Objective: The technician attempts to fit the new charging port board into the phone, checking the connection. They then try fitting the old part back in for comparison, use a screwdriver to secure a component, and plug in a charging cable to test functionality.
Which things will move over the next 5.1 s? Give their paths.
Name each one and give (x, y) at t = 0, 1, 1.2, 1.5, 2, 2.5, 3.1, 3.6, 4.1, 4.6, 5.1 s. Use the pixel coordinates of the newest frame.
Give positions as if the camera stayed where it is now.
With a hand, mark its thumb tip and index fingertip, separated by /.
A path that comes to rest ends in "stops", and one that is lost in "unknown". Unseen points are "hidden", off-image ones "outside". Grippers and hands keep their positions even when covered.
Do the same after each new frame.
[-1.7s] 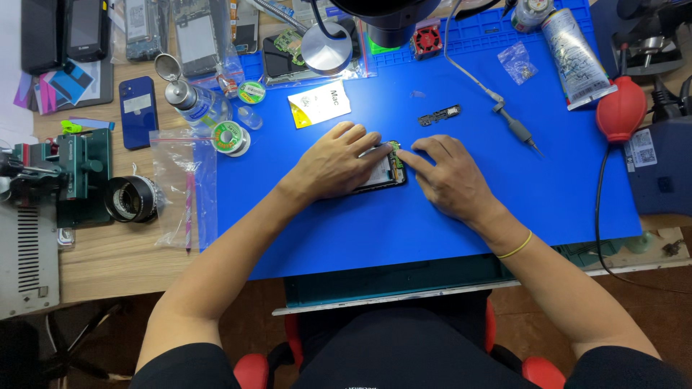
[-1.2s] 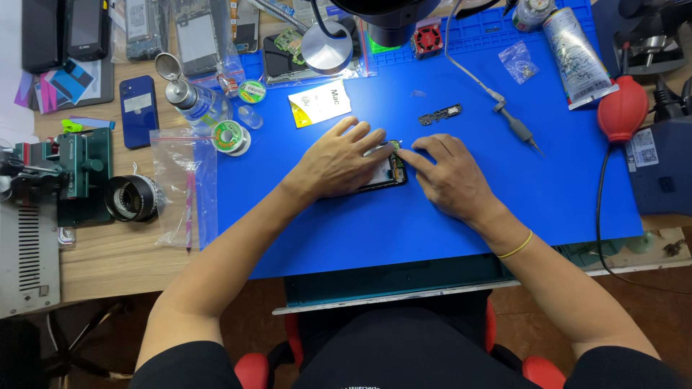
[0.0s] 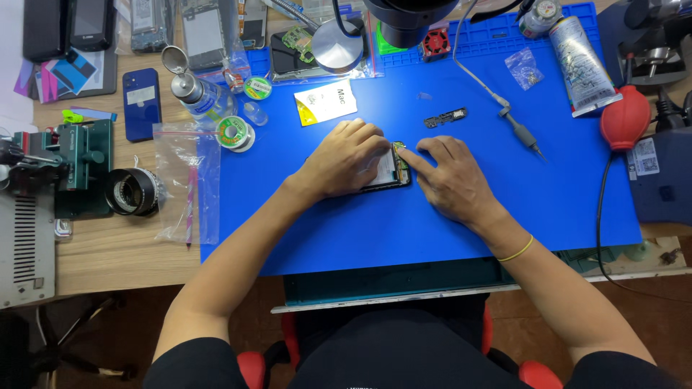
left hand: (376, 160)/(385, 150) (382, 163)/(392, 154) (382, 163)/(392, 153) (383, 165)/(391, 153) (382, 162)/(393, 151) (382, 162)/(393, 152) (383, 163)/(392, 152) (382, 162)/(390, 152) (383, 163)/(391, 154) (385, 161)/(395, 153) (390, 169)/(396, 156)
right hand: (419, 166)/(400, 149) (428, 149)/(406, 144) (431, 143)/(412, 138) (430, 141)/(412, 135) (430, 141)/(413, 135) (429, 142)/(414, 135) (429, 142)/(415, 136) (429, 143)/(413, 137) (429, 144)/(414, 137) (429, 144)/(415, 137) (424, 146)/(414, 142)

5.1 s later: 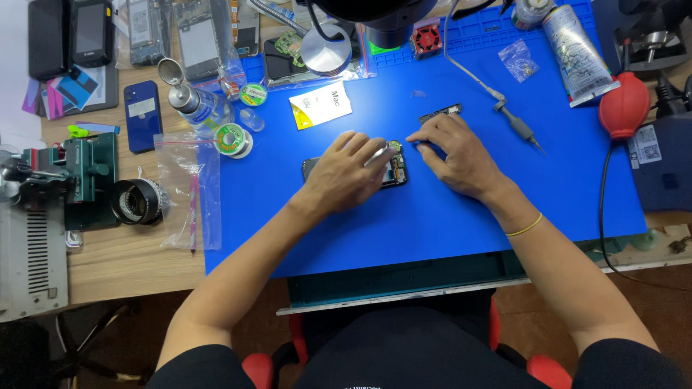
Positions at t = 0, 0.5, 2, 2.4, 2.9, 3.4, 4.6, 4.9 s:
left hand: (386, 168)/(391, 155) (385, 185)/(379, 157) (414, 191)/(395, 160) (414, 191)/(395, 160) (398, 177)/(388, 152) (395, 186)/(388, 152) (386, 182)/(392, 151) (385, 184)/(392, 151)
right hand: (419, 144)/(408, 140) (402, 144)/(394, 137) (391, 144)/(390, 138) (392, 143)/(389, 137) (395, 143)/(391, 137) stops

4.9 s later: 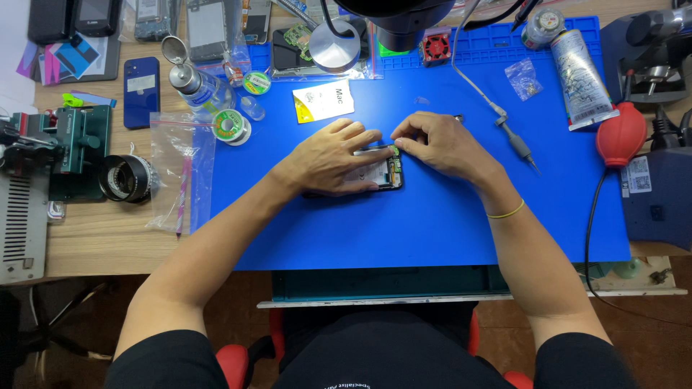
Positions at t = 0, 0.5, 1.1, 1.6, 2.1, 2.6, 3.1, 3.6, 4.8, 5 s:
opened black smartphone: (351, 171) (351, 171) (352, 171) (351, 171) (352, 171) (351, 171) (349, 170) (349, 169) (347, 179) (381, 163)
green charging port board: (396, 165) (395, 165) (395, 165) (395, 165) (396, 166) (394, 167) (394, 167) (392, 164) (394, 184) (418, 194)
left hand: (379, 186)/(389, 153) (379, 185)/(388, 155) (380, 183)/(387, 155) (378, 184)/(390, 154) (379, 183)/(384, 153) (385, 185)/(387, 155) (388, 190)/(390, 154) (362, 178)/(358, 143) (357, 197)/(345, 114) (326, 147)/(318, 120)
right hand: (397, 143)/(394, 140) (397, 143)/(394, 140) (397, 143)/(396, 139) (394, 146)/(394, 142) (393, 147)/(393, 142) (392, 149)/(392, 145) (393, 147)/(391, 143) (388, 139)/(385, 135) (349, 170)/(354, 164) (392, 166)/(393, 158)

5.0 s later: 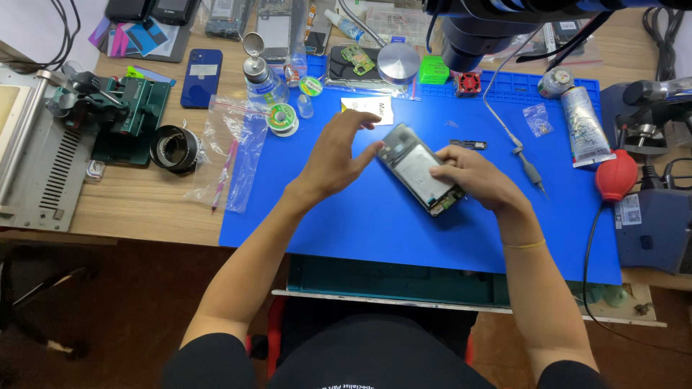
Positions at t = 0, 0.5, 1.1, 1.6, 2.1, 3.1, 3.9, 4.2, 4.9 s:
opened black smartphone: (418, 170) (523, 156) (452, 153) (433, 139) stops
green charging port board: (447, 202) (506, 197) (435, 191) (416, 173) stops
left hand: (380, 145)/(379, 120) (461, 156)/(450, 122) (401, 123)/(410, 114) (398, 135)/(406, 128) (405, 153)/(409, 141) (410, 166)/(416, 164) stops
right hand: (429, 172)/(428, 168) (531, 167)/(535, 161) (451, 165)/(465, 149) (434, 152)/(454, 143) (432, 151)/(450, 147) (439, 169)/(435, 167) (429, 175)/(432, 176) (432, 167)/(432, 166) (429, 171)/(431, 173)

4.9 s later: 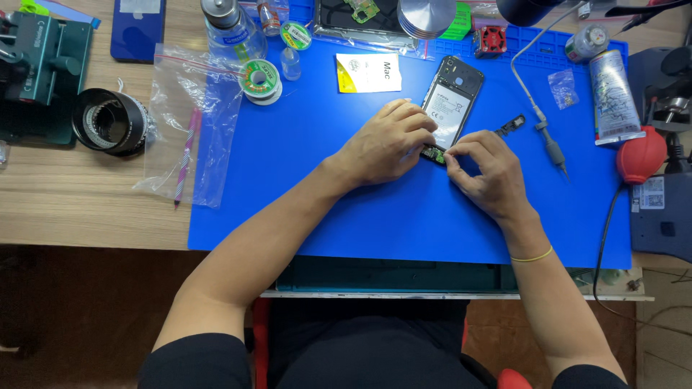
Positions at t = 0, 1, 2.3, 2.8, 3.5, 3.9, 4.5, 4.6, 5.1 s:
right hand: (447, 152)/(450, 154) (446, 154)/(448, 154) (445, 170)/(443, 160) (450, 162)/(448, 156) (448, 165)/(445, 158) (445, 165)/(443, 158) (444, 169)/(438, 157) stops

